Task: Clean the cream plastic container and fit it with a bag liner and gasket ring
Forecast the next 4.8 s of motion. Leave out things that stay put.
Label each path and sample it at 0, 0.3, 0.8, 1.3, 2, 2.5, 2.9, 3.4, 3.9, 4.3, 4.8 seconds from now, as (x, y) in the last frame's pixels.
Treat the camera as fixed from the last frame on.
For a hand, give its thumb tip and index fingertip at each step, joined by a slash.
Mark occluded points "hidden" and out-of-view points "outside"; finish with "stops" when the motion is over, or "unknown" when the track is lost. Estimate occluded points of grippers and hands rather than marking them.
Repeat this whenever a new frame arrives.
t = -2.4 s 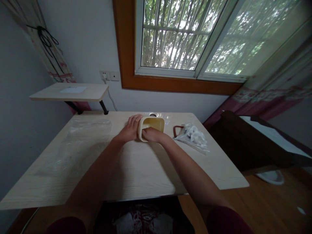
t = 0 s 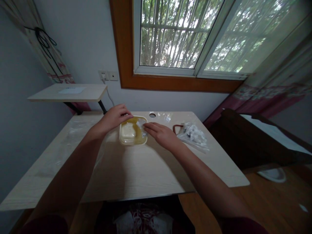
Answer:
cream plastic container: (134, 131) (135, 127) (138, 126) (138, 127) (138, 127) (138, 125) (135, 124) (134, 126) (136, 126) stops
white cleaning wipe: (142, 125) (143, 131) (134, 136) (143, 129) (142, 126) (135, 133) (139, 129) (141, 128) (141, 129) (140, 130) (132, 134)
left hand: (132, 116)/(131, 117) (129, 115)/(127, 118) (133, 117)/(131, 119) (134, 117)/(132, 119) (133, 118)/(131, 120) (129, 120)/(129, 121) (123, 126)/(121, 126) (124, 126)/(121, 133) (126, 126)/(124, 133) stops
right hand: (149, 132)/(143, 129) (148, 137)/(145, 134) (140, 146)/(135, 141) (150, 136)/(146, 134) (150, 135)/(146, 131) (139, 146)/(134, 136) (141, 138)/(139, 136) (144, 135)/(142, 134) (142, 141)/(140, 134) (142, 142)/(139, 134) (133, 147)/(130, 137)

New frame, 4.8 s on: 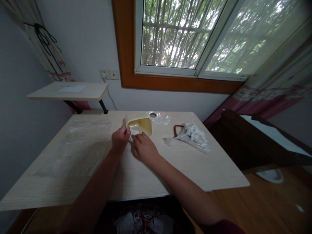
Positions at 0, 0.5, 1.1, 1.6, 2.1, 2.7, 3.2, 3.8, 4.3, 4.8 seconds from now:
cream plastic container: (139, 126) (138, 126) (139, 127) (138, 127) (138, 125) (139, 125) (138, 125) (140, 125) (143, 127) (145, 129)
white cleaning wipe: (134, 134) (132, 136) (138, 132) (137, 132) (132, 135) (134, 134) (141, 132) (133, 135) hidden hidden
left hand: (128, 128)/(126, 135) (127, 128)/(125, 135) (128, 129)/(125, 135) (128, 128)/(124, 134) (128, 124)/(124, 131) (128, 122)/(125, 129) (127, 121)/(123, 128) (130, 123)/(126, 129) (132, 125)/(128, 130) (133, 127)/(129, 132)
right hand: (134, 147)/(132, 136) (133, 149)/(129, 138) (138, 145)/(136, 137) (136, 147)/(135, 136) (134, 148)/(131, 136) (136, 146)/(133, 137) (143, 140)/(140, 138) (134, 136)/(134, 138) unknown

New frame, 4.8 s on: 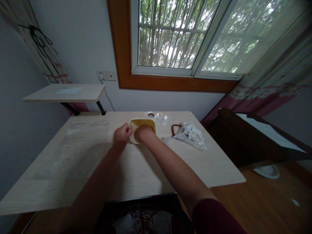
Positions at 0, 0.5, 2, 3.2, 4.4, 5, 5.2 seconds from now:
white cleaning wipe: hidden hidden (139, 133) (137, 141) (136, 139) (140, 138) (142, 137)
right hand: (137, 138)/(138, 136) (131, 136)/(132, 134) (147, 134)/(141, 132) (139, 142)/(133, 142) (141, 140)/(141, 141) (138, 151)/(140, 140) (143, 149)/(142, 138)

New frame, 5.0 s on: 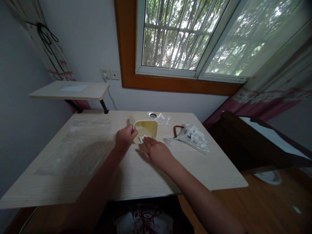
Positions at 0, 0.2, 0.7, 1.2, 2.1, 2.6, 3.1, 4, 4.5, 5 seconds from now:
cream plastic container: (145, 130) (144, 129) (144, 128) (141, 125) (138, 125) (136, 125) (136, 125) (139, 122) (139, 118) (136, 124)
white cleaning wipe: (143, 138) (145, 137) (135, 139) (137, 134) (130, 133) (137, 131) (128, 133) (130, 130) (135, 129) (139, 133)
left hand: (133, 129)/(132, 133) (133, 129)/(132, 133) (133, 129)/(131, 133) (130, 125)/(129, 130) (127, 125)/(124, 130) (125, 124)/(122, 129) (126, 124)/(123, 129) (128, 123)/(127, 129) (129, 122)/(130, 127) (127, 122)/(122, 120)
right hand: (141, 151)/(143, 140) (146, 149)/(145, 138) (140, 152)/(134, 139) (139, 145)/(136, 134) (129, 144)/(129, 132) (140, 139)/(138, 132) (131, 145)/(129, 134) (132, 139)/(128, 129) (138, 135)/(137, 132) (143, 139)/(141, 137)

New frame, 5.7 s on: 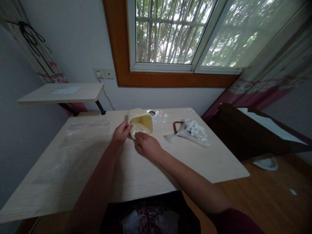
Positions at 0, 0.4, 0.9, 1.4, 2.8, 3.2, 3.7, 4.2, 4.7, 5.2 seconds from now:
white cleaning wipe: (135, 134) (140, 131) (135, 132) (134, 133) (141, 132) (136, 130) (135, 129) (135, 130) (136, 131) (141, 131)
left hand: (132, 126)/(128, 130) (132, 126)/(128, 130) (134, 127)/(130, 131) (132, 126)/(129, 131) (131, 126)/(128, 131) (133, 127)/(129, 131) (134, 128)/(130, 132) (134, 128)/(130, 132) (130, 124)/(129, 127) (126, 124)/(122, 123)
right hand: (138, 144)/(135, 135) (144, 143)/(140, 133) (134, 149)/(133, 133) (134, 149)/(130, 132) (140, 140)/(140, 136) (137, 139)/(136, 137) (136, 131)/(137, 129) (131, 135)/(133, 133) (138, 138)/(137, 136) (142, 137)/(141, 137)

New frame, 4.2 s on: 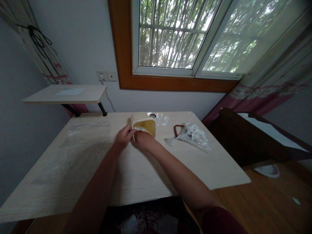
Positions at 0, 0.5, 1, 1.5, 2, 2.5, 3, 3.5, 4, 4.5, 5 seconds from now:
white cleaning wipe: (136, 133) (137, 133) (142, 134) (145, 134) (138, 134) (146, 133) (138, 136) (147, 133) (138, 135) (146, 132) (140, 134)
left hand: (135, 130)/(131, 134) (131, 126)/(130, 129) (128, 126)/(124, 125) (130, 129)/(126, 132) (136, 133)/(132, 134) (137, 134)/(133, 134) stops
right hand: (132, 137)/(134, 135) (138, 140)/(138, 139) (143, 140)/(142, 139) (146, 141)/(145, 141) (138, 144)/(135, 137) (145, 143)/(143, 139) (137, 149)/(135, 139) (148, 143)/(146, 136) (138, 149)/(135, 137) (146, 144)/(143, 135) (140, 144)/(138, 139)

